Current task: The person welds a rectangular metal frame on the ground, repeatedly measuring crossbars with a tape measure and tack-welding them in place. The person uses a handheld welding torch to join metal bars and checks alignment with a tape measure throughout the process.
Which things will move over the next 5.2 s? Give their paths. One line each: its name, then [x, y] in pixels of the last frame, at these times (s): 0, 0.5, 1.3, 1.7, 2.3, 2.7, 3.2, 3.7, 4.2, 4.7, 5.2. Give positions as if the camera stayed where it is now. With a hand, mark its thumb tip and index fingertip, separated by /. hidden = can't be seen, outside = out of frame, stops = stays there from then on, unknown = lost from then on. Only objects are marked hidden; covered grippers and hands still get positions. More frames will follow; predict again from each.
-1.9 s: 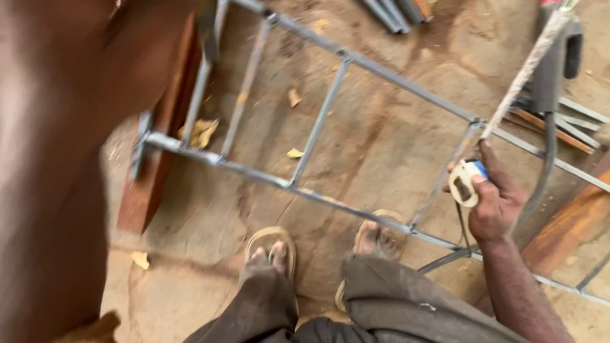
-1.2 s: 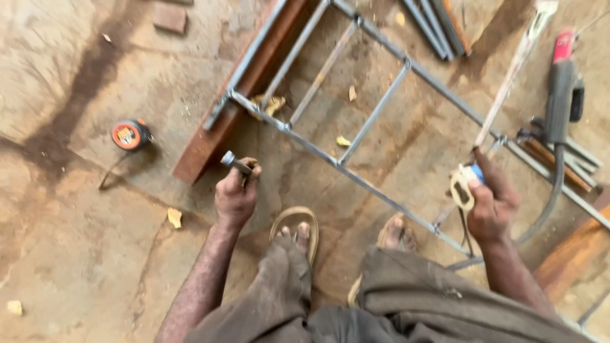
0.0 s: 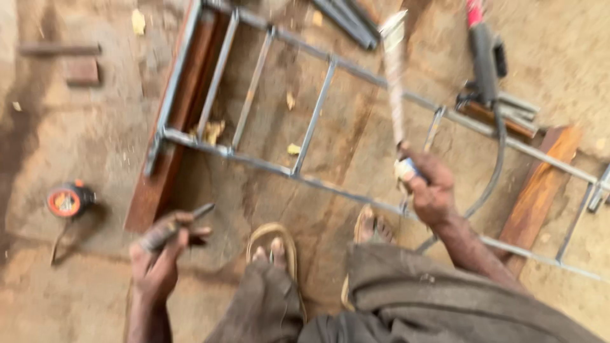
short grey square metal bar: [175, 228] [236, 103] [271, 89] [274, 88] [274, 88] [273, 87] [271, 90] [274, 88] stops
blue and white tape measure: [407, 170] [410, 160] [442, 143] [437, 135] [432, 134] stops
left hand: [182, 231]/[189, 220] [225, 154]/[228, 142] [270, 111]/[260, 93] [273, 112]/[265, 91] [274, 113]/[264, 92] [272, 113]/[263, 94] [272, 109]/[266, 98] [275, 110]/[268, 98] [273, 111]/[267, 95] [275, 112]/[268, 96] [275, 117]/[268, 100]
right hand: [408, 175]/[401, 152] [407, 166]/[396, 151] [438, 150]/[431, 129] [433, 140]/[427, 121] [428, 140]/[420, 121] stops

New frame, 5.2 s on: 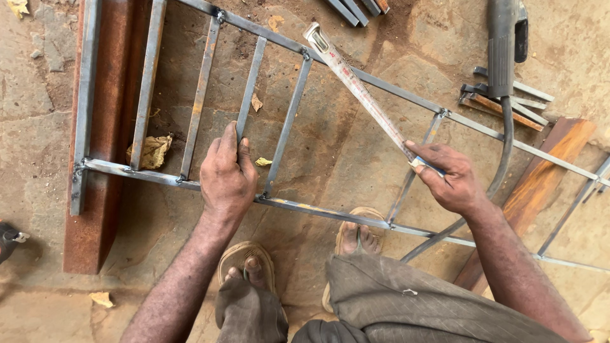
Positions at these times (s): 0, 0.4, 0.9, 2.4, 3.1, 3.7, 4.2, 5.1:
left hand: [245, 144]/[234, 124] [251, 136]/[237, 131] [254, 136]/[238, 120] [249, 135]/[245, 131] [247, 133]/[246, 128] [247, 129]/[244, 128] [246, 126]/[244, 127] [249, 133]/[239, 93]

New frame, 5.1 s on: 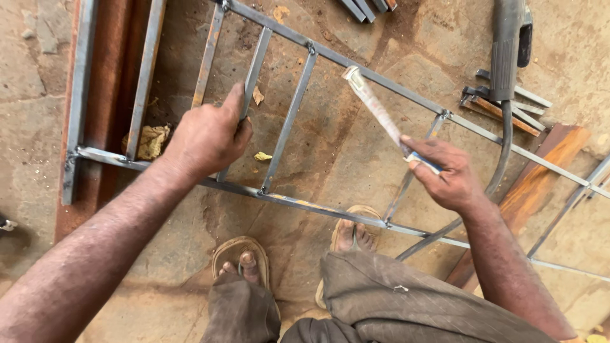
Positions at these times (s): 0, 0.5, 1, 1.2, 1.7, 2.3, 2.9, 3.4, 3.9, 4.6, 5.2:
blue and white tape measure: [419, 161] [404, 156] [413, 152] [414, 153] [413, 152] [408, 157] [406, 158] [407, 154] stops
left hand: [245, 123]/[236, 80] [249, 121]/[234, 86] [255, 119]/[240, 86] [253, 116]/[238, 84] [253, 122]/[237, 89] [255, 123]/[239, 92] [250, 129]/[241, 105] [247, 119]/[245, 98] [246, 120]/[240, 108] [247, 120]/[242, 103] [256, 123]/[246, 94]
right hand: [413, 164]/[403, 141] [399, 160]/[388, 136] [406, 156]/[396, 134] [407, 156]/[397, 134] [406, 156]/[396, 133] [402, 159]/[389, 134] [401, 161]/[386, 137] [401, 160]/[390, 139] [404, 160]/[390, 136] stops

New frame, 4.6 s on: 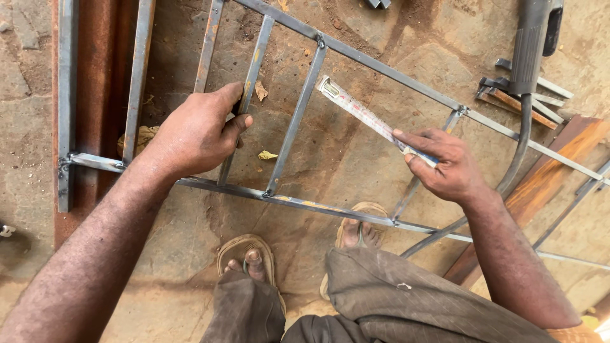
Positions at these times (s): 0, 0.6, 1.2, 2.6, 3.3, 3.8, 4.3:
blue and white tape measure: [415, 153] [419, 151] [420, 152] [423, 136] [428, 117] stops
right hand: [411, 158]/[397, 134] [414, 157]/[401, 132] [415, 156]/[401, 131] [423, 141]/[402, 122] [427, 126]/[402, 106] stops

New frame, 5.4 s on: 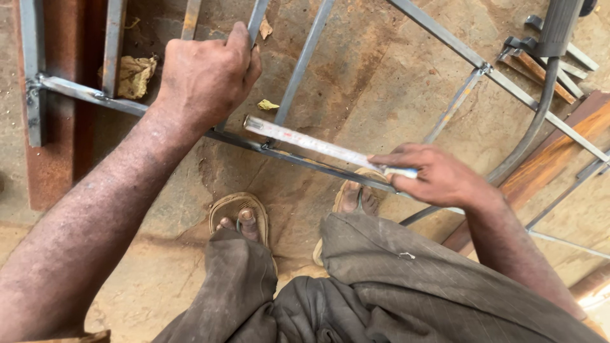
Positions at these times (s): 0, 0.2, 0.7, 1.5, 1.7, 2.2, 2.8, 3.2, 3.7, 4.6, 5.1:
blue and white tape measure: [396, 171] [381, 175] [381, 173] [382, 172] [381, 171] [452, 76] [447, 61] [447, 62] [418, 51] [412, 39] [414, 36]
right hand: [395, 178]/[373, 162] [381, 182]/[358, 163] [380, 181]/[356, 162] [381, 179]/[357, 161] [383, 179]/[359, 162] [452, 86]/[429, 66] [439, 67]/[418, 50] [438, 67]/[417, 51] [417, 61]/[392, 41] [410, 46]/[383, 25] [412, 42]/[384, 23]

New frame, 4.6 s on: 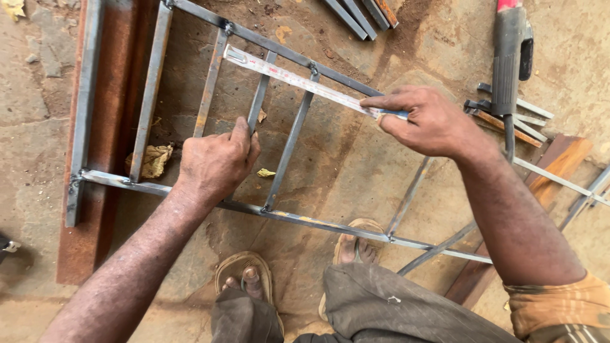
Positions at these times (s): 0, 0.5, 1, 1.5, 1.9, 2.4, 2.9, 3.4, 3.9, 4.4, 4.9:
blue and white tape measure: [389, 114] [389, 113] [389, 113] [389, 113] [389, 114] [388, 115] [388, 117] [421, 132] stops
right hand: [387, 121]/[364, 105] [388, 119]/[364, 104] [387, 120]/[365, 105] [387, 119]/[365, 105] [386, 120]/[365, 107] [386, 122]/[364, 109] [386, 123]/[363, 109] [417, 139]/[395, 125] [415, 143]/[396, 128] [414, 140]/[394, 126] [419, 141]/[399, 126]

